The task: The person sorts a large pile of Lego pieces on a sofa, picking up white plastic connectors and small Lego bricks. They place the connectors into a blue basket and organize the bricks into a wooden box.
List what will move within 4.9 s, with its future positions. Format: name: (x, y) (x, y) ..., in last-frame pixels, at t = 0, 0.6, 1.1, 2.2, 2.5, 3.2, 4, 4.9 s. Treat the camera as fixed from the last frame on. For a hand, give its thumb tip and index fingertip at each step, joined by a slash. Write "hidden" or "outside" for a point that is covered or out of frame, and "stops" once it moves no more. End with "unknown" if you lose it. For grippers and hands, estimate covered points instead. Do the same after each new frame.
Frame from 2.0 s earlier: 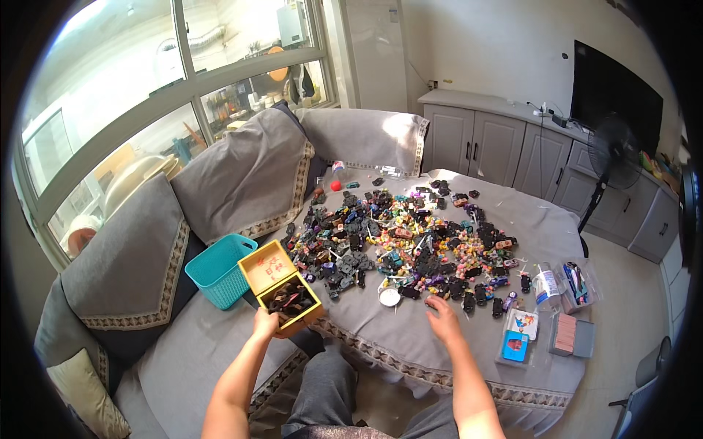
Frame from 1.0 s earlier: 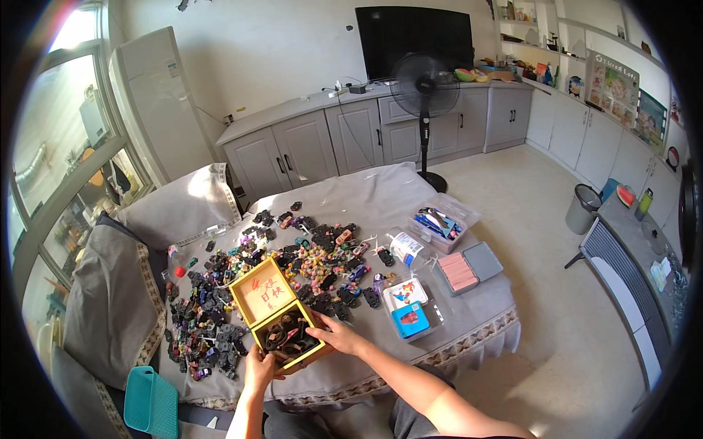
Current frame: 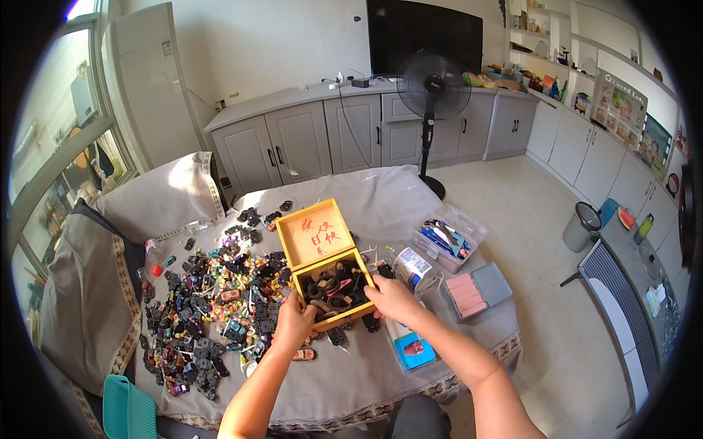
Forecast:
yellow wooden box with hinged lid: (328, 274) (381, 195) (402, 209) stops
left hand: (313, 304)/(308, 294) (289, 312)/(288, 303) (272, 329)/(273, 321) (214, 418)/(209, 407) (212, 438)/(194, 424) (226, 426)/(211, 412) (220, 396)/(208, 386) outside
right hand: (366, 287)/(369, 285) (398, 210)/(399, 214) (402, 222)/(406, 223) (359, 314)/(358, 312) (377, 338)/(377, 320) (351, 356)/(348, 339) (278, 384)/(273, 380) (288, 370)/(282, 362)

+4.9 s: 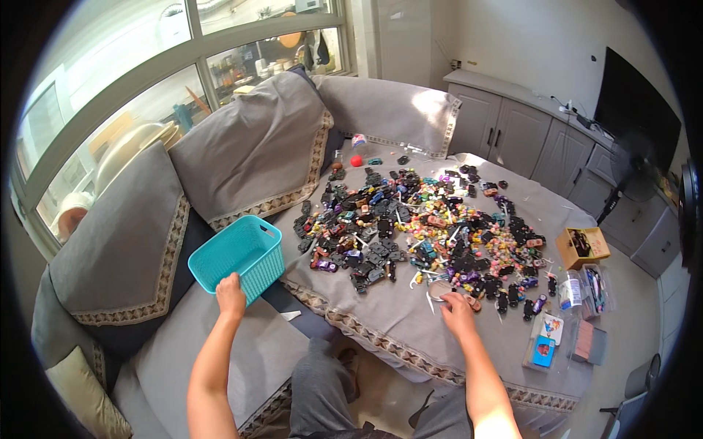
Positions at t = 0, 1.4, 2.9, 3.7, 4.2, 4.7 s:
left hand: (233, 284)/(236, 283) (486, 301)/(495, 277) (435, 411)/(383, 342) (519, 369)/(494, 303) (456, 307)/(424, 239) (473, 263)/(448, 210)
right hand: (442, 308)/(443, 298) (518, 346)/(526, 328) (580, 311)/(577, 287) (594, 321)/(590, 297) (580, 287)/(575, 260) (546, 259)/(540, 236)

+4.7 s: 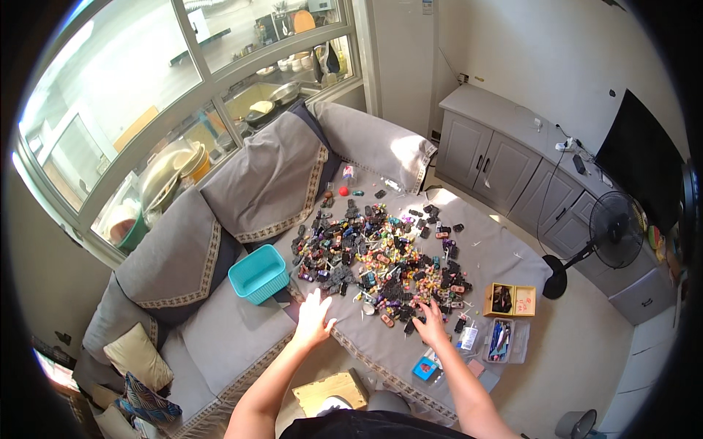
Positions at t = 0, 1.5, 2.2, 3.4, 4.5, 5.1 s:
round white lid: (368, 308) (368, 308) (368, 308) (368, 308) (422, 332) (424, 350)
left hand: (336, 321)/(330, 298) (342, 286)/(348, 268) (357, 294)/(362, 279) (331, 309)/(333, 299) (319, 304)/(321, 296) (331, 309)/(334, 301)
right hand: (414, 320)/(422, 303) (389, 305)/(401, 298) (385, 316)/(395, 307) (385, 340)/(392, 331) (431, 330)/(434, 329) (434, 349)/(438, 348)

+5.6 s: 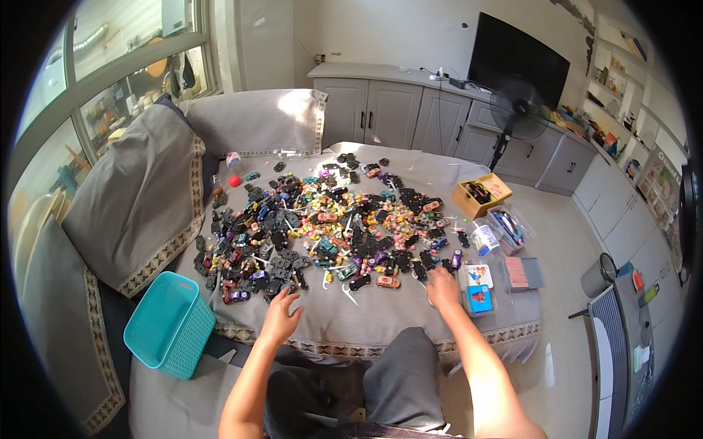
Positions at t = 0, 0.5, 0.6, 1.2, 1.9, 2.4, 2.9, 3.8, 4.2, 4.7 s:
bunch of white plastic connectors: hidden hidden (355, 270) (357, 269) (349, 269) (343, 274) (338, 271) (341, 268) (337, 266) (341, 270)
left hand: (302, 309)/(299, 295) (320, 295)/(317, 284) (327, 288)/(324, 275) (303, 264)/(304, 258) (328, 280)/(322, 278) (320, 274)/(314, 273) (318, 273)/(312, 274) (328, 271)/(324, 271) (328, 271)/(323, 271) (323, 274)/(321, 273)
right hand: (428, 283)/(429, 275) (357, 284)/(360, 281) (365, 276)/(366, 272) (366, 269)/(367, 266) (354, 271)/(356, 269) (344, 279)/(346, 273) (346, 278)/(349, 273) (345, 261)/(342, 262) stops

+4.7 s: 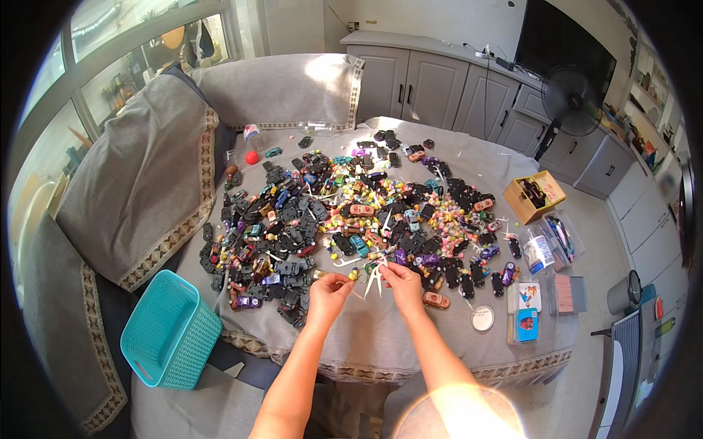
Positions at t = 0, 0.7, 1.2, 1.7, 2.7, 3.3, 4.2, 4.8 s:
bunch of white plastic connectors: (373, 280) (363, 281) (359, 277) (338, 276) (304, 267) (290, 265) (309, 269) (317, 268)
white plastic connector: (347, 261) (347, 261) (347, 261) (347, 261) (347, 261) (347, 261) (331, 268) (321, 266)
left hand: (352, 284)/(350, 282) (355, 279)/(358, 279) (358, 282)/(360, 278) (344, 281)/(347, 277) (314, 269)/(321, 272) (297, 265)/(305, 265) (317, 271)/(326, 275) (323, 275)/(330, 275)
right hand: (381, 267)/(379, 264) (367, 275)/(365, 271) (365, 276)/(364, 270) (350, 295)/(346, 275) (365, 283)/(366, 264) (389, 249)/(390, 247) (332, 269)/(335, 267) (331, 271)/(329, 272)

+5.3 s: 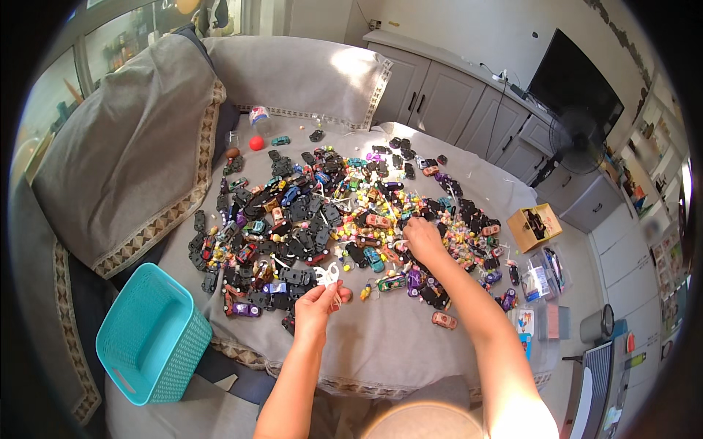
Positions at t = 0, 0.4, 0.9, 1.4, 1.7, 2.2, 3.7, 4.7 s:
bunch of white plastic connectors: (326, 275) (325, 277) (331, 279) (361, 276) (361, 276) (363, 282) (348, 321) (244, 312)
white plastic connector: (397, 235) (393, 236) (386, 250) (379, 250) (391, 243) (415, 255) hidden hidden
left hand: (334, 285)/(341, 283) (333, 286)/(338, 285) (338, 287)/(342, 287) (366, 284)/(368, 285) (369, 284)/(371, 284) (364, 290)/(370, 292) (352, 332)/(360, 333) (250, 321)/(258, 317)
right hand: (410, 236)/(408, 237) (389, 243)/(395, 243) (388, 259)/(390, 258) (377, 256)/(386, 255) (396, 253)/(399, 255) (416, 266)/(415, 265) (357, 314)/(354, 302) (324, 236)/(321, 229)

